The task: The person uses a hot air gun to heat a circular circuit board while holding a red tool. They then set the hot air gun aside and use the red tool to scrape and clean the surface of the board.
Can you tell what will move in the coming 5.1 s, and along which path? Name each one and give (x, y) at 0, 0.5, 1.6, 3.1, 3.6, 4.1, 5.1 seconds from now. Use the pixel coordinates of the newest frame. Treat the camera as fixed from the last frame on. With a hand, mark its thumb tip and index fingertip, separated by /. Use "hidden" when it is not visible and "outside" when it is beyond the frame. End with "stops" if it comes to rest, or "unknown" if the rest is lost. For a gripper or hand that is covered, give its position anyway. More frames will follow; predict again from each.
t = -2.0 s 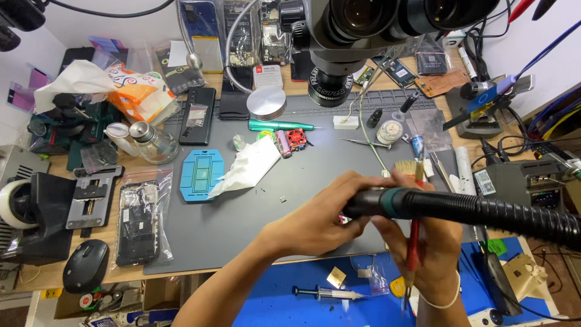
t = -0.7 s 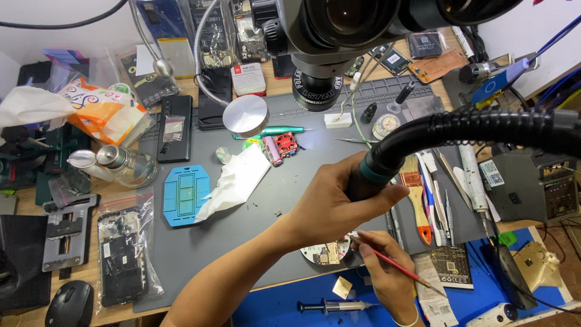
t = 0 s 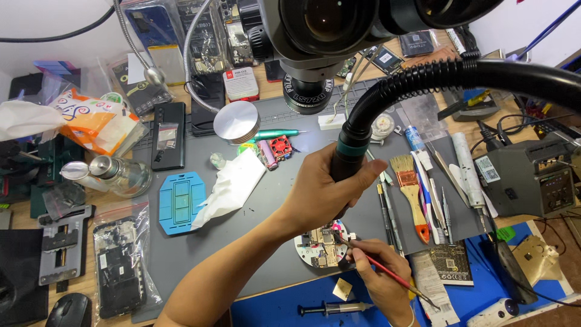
black hot air gun with teal ring and hose: (349, 156) (356, 171) (361, 184) (360, 185) (357, 184) (361, 186) (363, 188)
left hand: (382, 164)/(360, 181) (386, 181)/(358, 192) (389, 192)/(377, 195) (387, 193)/(367, 200) (386, 191)/(359, 199) (388, 193)/(370, 200) (390, 197)/(367, 205)

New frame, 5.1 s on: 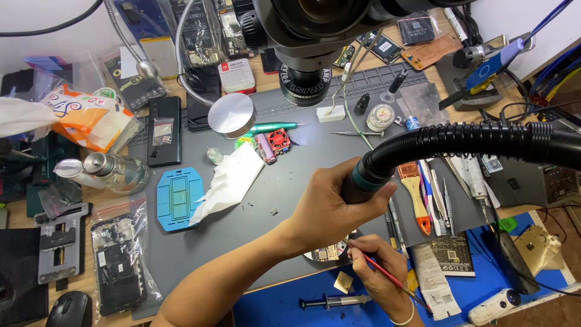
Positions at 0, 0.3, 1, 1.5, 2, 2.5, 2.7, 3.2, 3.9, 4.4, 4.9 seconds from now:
black hot air gun with teal ring and hose: (364, 182) (364, 183) (365, 186) (365, 187) (354, 194) (361, 189) (360, 185) (364, 185) stops
left hand: (391, 190)/(368, 199) (391, 190)/(370, 198) (392, 196)/(373, 199) (392, 198)/(377, 201) (377, 207)/(368, 197) (388, 199)/(370, 199) stops

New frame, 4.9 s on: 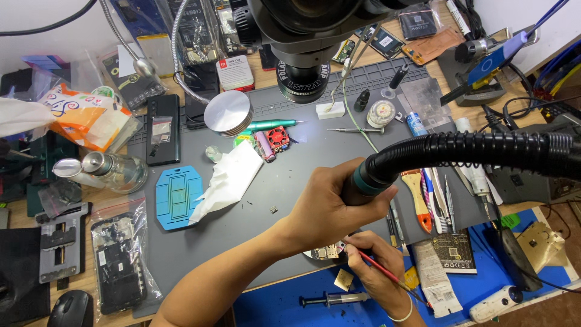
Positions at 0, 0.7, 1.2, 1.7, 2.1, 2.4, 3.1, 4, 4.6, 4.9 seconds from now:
black hot air gun with teal ring and hose: (363, 183) (360, 185) (366, 199) (365, 191) (364, 190) (364, 189) (366, 196) (367, 196) (353, 199) (361, 202)
left hand: (390, 195)/(375, 196) (390, 195)/(369, 199) (385, 214)/(374, 209) (392, 203)/(376, 203) (392, 203)/(375, 203) (393, 202)/(377, 200) (394, 209)/(382, 207) (394, 209)/(384, 206) (374, 217)/(366, 203) (382, 222)/(368, 211)

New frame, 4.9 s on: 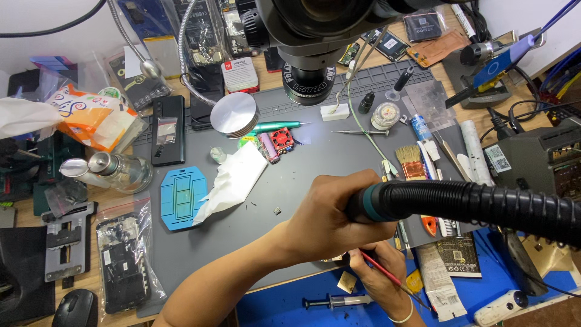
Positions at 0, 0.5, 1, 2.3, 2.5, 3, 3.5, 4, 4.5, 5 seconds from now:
black hot air gun with teal ring and hose: (367, 204) (373, 196) (372, 192) (373, 195) (370, 191) (371, 190) (367, 185) (354, 190) (349, 191) (349, 187)
thin red-handled scraping tool: (387, 273) (387, 273) (386, 273) (386, 272) (386, 273) (386, 273) (385, 271) (390, 270) (376, 261) (402, 248)
left hand: (388, 224)/(374, 213) (401, 211)/(389, 209) (398, 206)/(384, 206) (400, 211)/(389, 210) (398, 205)/(383, 205) (400, 205)/(380, 206) (395, 199)/(380, 199) (388, 196)/(366, 201) (374, 204)/(365, 192) (387, 195)/(368, 197)
right hand: (353, 249)/(356, 254) (354, 248)/(357, 253) (352, 248)/(354, 252) (353, 247)/(355, 251) (353, 247)/(352, 248) (353, 247)/(352, 248) (352, 247)/(350, 244) (360, 248)/(358, 243) (354, 242)/(350, 232) (371, 234)/(369, 228)

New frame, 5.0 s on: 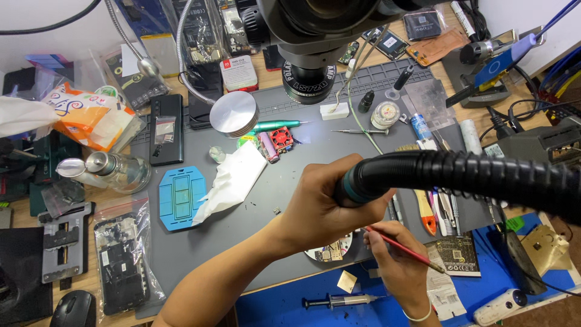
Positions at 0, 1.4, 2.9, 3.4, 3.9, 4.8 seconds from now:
black hot air gun with teal ring and hose: (351, 187) (354, 166) (355, 167) (354, 167) (355, 167) (366, 206)
thin red-handled scraping tool: (403, 248) (381, 274) (388, 263) (386, 264) (386, 262) (407, 259)
left hand: (389, 195)/(371, 197) (385, 176)/(350, 187) (384, 177)/(348, 188) (385, 177)/(351, 188) (384, 176)/(347, 188) (382, 227)/(369, 216)
right hand: (371, 234)/(369, 228) (352, 253)/(354, 247) (357, 247)/(353, 236) (355, 248)/(353, 243) (354, 246)/(351, 241) (374, 245)/(375, 231)

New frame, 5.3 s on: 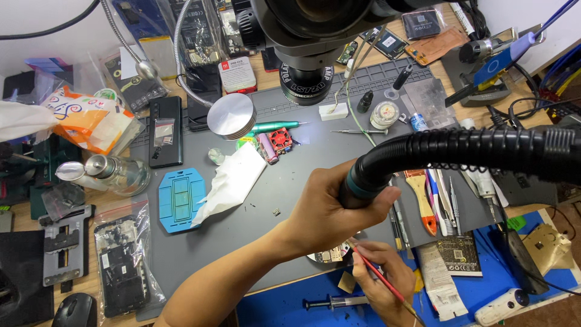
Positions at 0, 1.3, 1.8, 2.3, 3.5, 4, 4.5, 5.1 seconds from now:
thin red-handled scraping tool: (385, 282) (373, 282) (373, 283) (374, 281) (383, 276) (387, 276) stops

